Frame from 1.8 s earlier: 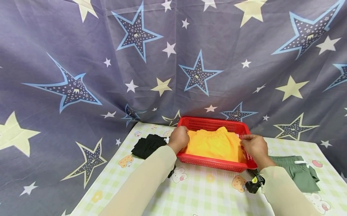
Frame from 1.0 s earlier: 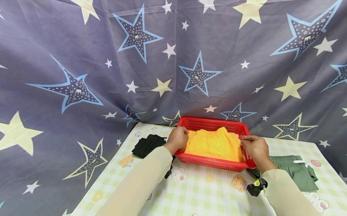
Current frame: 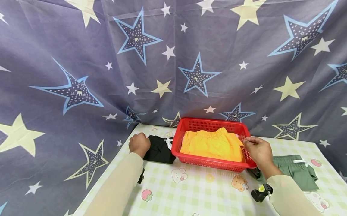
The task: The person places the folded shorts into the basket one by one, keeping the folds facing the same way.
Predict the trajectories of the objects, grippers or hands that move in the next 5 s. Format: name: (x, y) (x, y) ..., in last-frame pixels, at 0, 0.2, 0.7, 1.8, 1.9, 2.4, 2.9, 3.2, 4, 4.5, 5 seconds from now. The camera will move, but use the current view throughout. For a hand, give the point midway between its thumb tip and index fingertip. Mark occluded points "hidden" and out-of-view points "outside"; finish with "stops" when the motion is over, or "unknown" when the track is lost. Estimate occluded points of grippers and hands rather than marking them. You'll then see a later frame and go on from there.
black shorts with white drawstring: (157, 149) (156, 149) (156, 153) (157, 164) (157, 168) (164, 176) (173, 180) (177, 181) (186, 183) (196, 186) (205, 191)
left hand: (143, 137) (142, 143) (140, 147) (139, 151) (140, 153) (146, 164) (154, 166) (156, 168) (162, 172) (169, 175) (174, 181)
right hand: (240, 141) (237, 140) (216, 165) (191, 172) (190, 174) (187, 180) (191, 182) (194, 182) (203, 180) (212, 183) (220, 188)

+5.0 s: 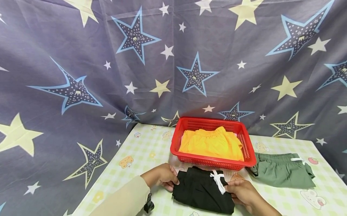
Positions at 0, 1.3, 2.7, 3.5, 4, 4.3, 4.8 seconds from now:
black shorts with white drawstring: (203, 190) (208, 190) (211, 174) (210, 160) (210, 154) (210, 151) (210, 147)
left hand: (173, 180) (174, 180) (178, 165) (179, 152) (180, 147) (181, 144) (181, 140)
right hand: (219, 186) (226, 186) (229, 169) (227, 155) (227, 150) (227, 147) (226, 142)

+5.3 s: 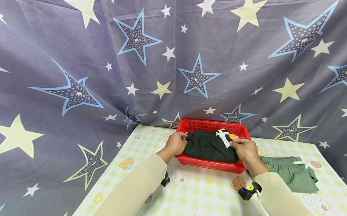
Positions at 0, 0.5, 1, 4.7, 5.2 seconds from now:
left hand: (182, 138) (184, 138) (185, 140) (188, 179) (191, 183)

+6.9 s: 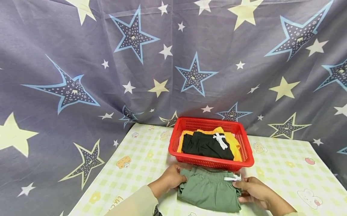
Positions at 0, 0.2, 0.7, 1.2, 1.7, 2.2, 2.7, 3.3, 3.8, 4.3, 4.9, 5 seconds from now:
green shorts with white drawstring: (209, 189) (209, 190) (209, 192) (208, 191) (208, 190) (209, 186) (210, 178) (210, 164) (210, 152) (210, 145) (210, 141) (209, 141)
left hand: (180, 177) (179, 177) (176, 181) (173, 179) (173, 175) (172, 172) (170, 166) (172, 154) (174, 145) (176, 138) (178, 134) (178, 133)
right hand: (228, 184) (229, 188) (230, 193) (231, 193) (233, 189) (236, 185) (238, 177) (235, 163) (233, 151) (233, 145) (232, 139) (232, 139)

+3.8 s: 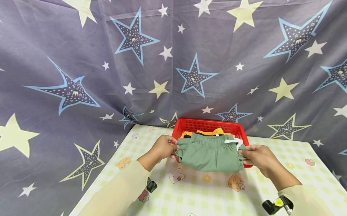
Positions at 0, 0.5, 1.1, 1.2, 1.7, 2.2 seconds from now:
green shorts with white drawstring: (210, 153) (210, 146) (209, 141) (209, 141) (210, 144) (211, 144)
left hand: (174, 145) (176, 139) (178, 134) (178, 134) (179, 131) (200, 138)
right hand: (233, 152) (232, 145) (232, 140) (232, 140) (235, 139) (214, 132)

